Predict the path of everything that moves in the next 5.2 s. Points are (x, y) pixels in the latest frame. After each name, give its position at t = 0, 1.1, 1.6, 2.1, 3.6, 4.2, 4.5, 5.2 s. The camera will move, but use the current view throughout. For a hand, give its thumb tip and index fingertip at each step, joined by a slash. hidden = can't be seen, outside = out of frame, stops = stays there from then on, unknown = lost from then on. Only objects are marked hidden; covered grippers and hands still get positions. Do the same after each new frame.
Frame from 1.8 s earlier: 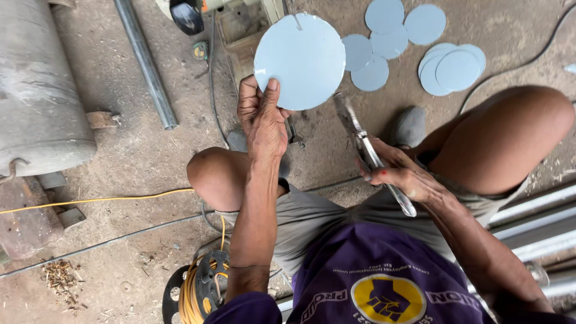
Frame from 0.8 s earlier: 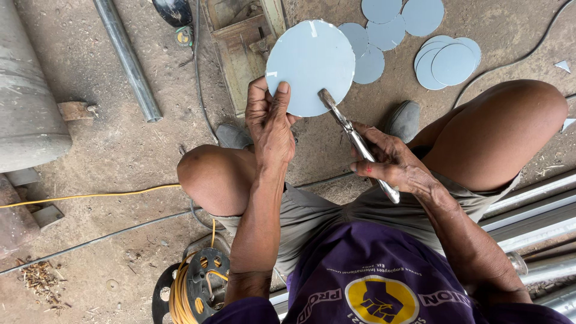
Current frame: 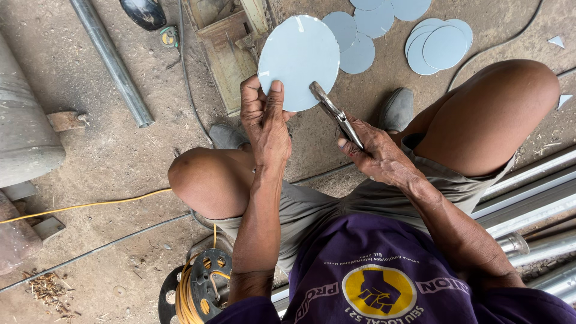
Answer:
light blue notched metal disc: (299, 63) (302, 65) (309, 63) (326, 67) outside outside outside outside
silver locking pliers: (345, 123) (344, 124) (347, 120) (354, 122) (449, 35) (440, 37) (433, 33) (424, 43)
pale green chop saw with black handle: (225, 27) (225, 27) (225, 27) (225, 27) outside outside outside outside
left hand: (277, 84)/(276, 79) (280, 85)/(279, 80) (283, 81)/(283, 75) (291, 88)/(286, 72) outside (196, 15)/(190, 21) (192, 18)/(182, 30) (196, 22)/(183, 20)
right hand: (338, 145)/(340, 112) (339, 143)/(337, 110) (339, 138)/(354, 133) (340, 139)/(356, 140) (430, 50)/(427, 36) (423, 48)/(421, 42) (414, 46)/(414, 37) (407, 53)/(406, 44)

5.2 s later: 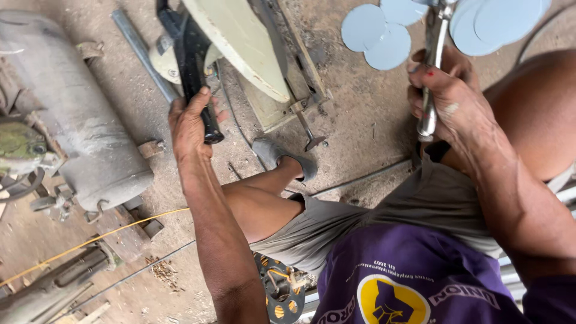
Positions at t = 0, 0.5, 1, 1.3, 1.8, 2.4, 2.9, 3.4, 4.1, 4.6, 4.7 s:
light blue notched metal disc: (370, 10) (337, 25) (290, 8) (287, 14) (287, 16) (288, 20) (287, 20) (287, 18) (285, 16) outside outside
silver locking pliers: (433, 59) (349, 88) (296, 63) (291, 67) (309, 68) (287, 75) (290, 73) (312, 67) (337, 44) (329, 40) (317, 51)
pale green chop saw with black handle: (245, 50) (233, 37) (202, 7) (198, 14) (187, 27) (199, 22) (201, 21) (191, 35) (198, 28) (205, 21) (205, 19)
left hand: (206, 87)/(199, 84) (165, 56)/(166, 56) (121, 15)/(132, 25) (121, 13)/(133, 24) (120, 10)/(124, 8) (121, 14)/(130, 23) (122, 15)/(131, 24) (124, 15)/(128, 11) (132, 19)/(136, 24) stops
right hand: (412, 76)/(414, 61) (341, 110)/(347, 96) (288, 81)/(296, 75) (285, 85)/(292, 76) (306, 90)/(311, 79) (280, 90)/(290, 88) (287, 93)/(289, 84) (306, 87)/(310, 79) (338, 67)/(341, 58) (322, 61)/(325, 54) (307, 68)/(310, 61)

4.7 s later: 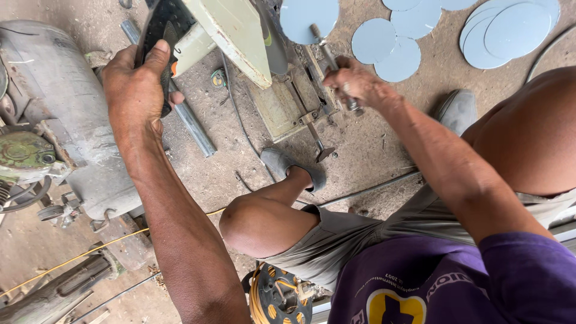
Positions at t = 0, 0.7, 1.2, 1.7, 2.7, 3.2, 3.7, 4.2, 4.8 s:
light blue notched metal disc: (309, 15) (304, 36) (303, 37) (308, 46) (307, 41) (309, 34) (306, 29) (319, 1) outside
silver locking pliers: (334, 67) (315, 87) (334, 79) (355, 76) (353, 48) (358, 37) (355, 16) (373, 2) (415, 16)
pale green chop saw with black handle: (239, 43) (240, 55) (241, 55) (240, 55) (240, 54) (240, 55) (233, 33) (224, 8) (229, 19)
right hand: (323, 83)/(326, 76) (306, 105)/(309, 96) (327, 97)/(329, 92) (352, 95)/(350, 89) (366, 62)/(356, 48) (369, 45)/(365, 38) (355, 18)/(345, 17) (373, 14)/(369, 5) (420, 32)/(426, 27)

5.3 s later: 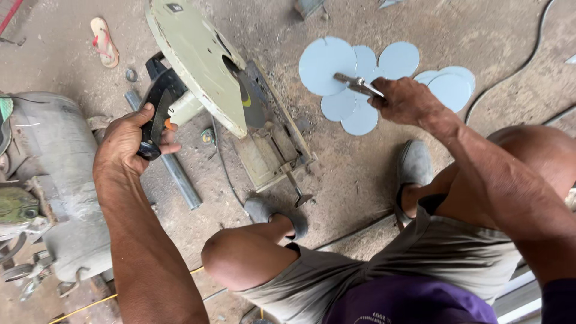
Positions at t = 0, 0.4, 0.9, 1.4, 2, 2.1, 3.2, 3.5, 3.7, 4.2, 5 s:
light blue notched metal disc: (328, 66) (340, 98) (344, 109) (343, 109) (344, 113) (343, 113) (343, 114) (344, 114) (343, 114) (342, 114) (322, 86)
silver locking pliers: (371, 91) (385, 99) (386, 107) (383, 105) (384, 108) (383, 108) (383, 108) (384, 110) (384, 110) (384, 110) (335, 132)
left hand: (148, 103)/(161, 110) (144, 93)/(156, 104) (142, 93)/(156, 106) (143, 93)/(155, 105) (144, 94)/(152, 103) (144, 94)/(154, 103) (145, 95)/(154, 103) (145, 95)/(152, 103) (145, 94)/(151, 103) (145, 93)/(157, 104) (153, 102)/(167, 110)
right hand: (372, 101)/(377, 98) (388, 105)/(389, 99) (395, 112)/(390, 106) (387, 107)/(384, 102) (393, 114)/(387, 109) (393, 114)/(387, 109) (394, 112)/(388, 109) (395, 112)/(390, 109) (394, 115)/(389, 111) (391, 113)/(387, 107) (321, 142)/(326, 129)

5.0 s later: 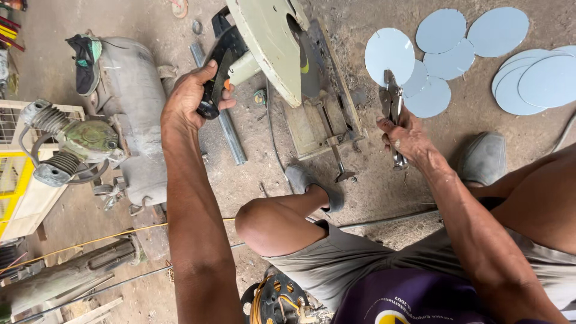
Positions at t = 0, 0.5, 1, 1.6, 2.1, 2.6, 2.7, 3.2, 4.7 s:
light blue notched metal disc: (390, 57) (404, 73) (397, 79) (358, 67) (336, 61) (339, 66) (339, 68) (344, 61) (339, 67)
silver locking pliers: (394, 112) (404, 126) (397, 131) (352, 118) (335, 107) (344, 110) (346, 110) (336, 106) (355, 108)
pale green chop saw with black handle: (275, 63) (283, 77) (284, 78) (283, 77) (275, 71) (275, 76) (276, 77) (275, 72) (280, 83)
left hand: (213, 60)/(225, 69) (233, 88)/(241, 96) (231, 90)/(241, 100) (225, 83)/(206, 81) (201, 56)/(195, 65) (200, 49)/(193, 60) (199, 50)/(193, 61) (197, 54)/(192, 62) (191, 60)/(185, 70)
right hand: (376, 121)/(384, 107) (386, 132)/(397, 124) (380, 142)/(389, 127) (343, 129)/(357, 102) (329, 121)/(344, 94) (340, 127)/(345, 97) (348, 128)/(350, 99) (326, 114)/(342, 89) (352, 123)/(351, 106)

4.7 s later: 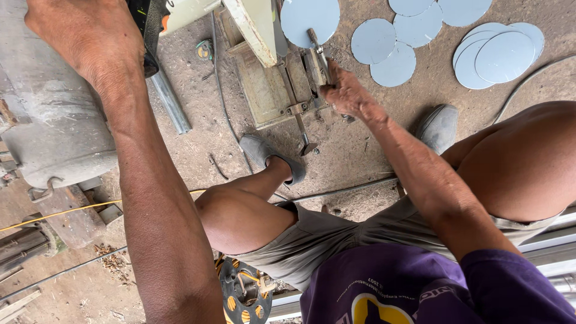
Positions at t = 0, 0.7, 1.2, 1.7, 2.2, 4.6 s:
light blue notched metal disc: (310, 17) (311, 18) outside (309, 16) (308, 16) (321, 21)
silver locking pliers: (325, 70) (357, 55) (350, 45) (347, 51) (350, 40) (367, 23)
pale green chop saw with black handle: (245, 29) (246, 17) (246, 18) (246, 24) (246, 28) (243, 13)
right hand: (321, 89)/(320, 68) (354, 76)/(346, 46) (351, 66)/(355, 57) (350, 61)/(350, 56) (353, 55)/(353, 47) (381, 22)/(383, 10)

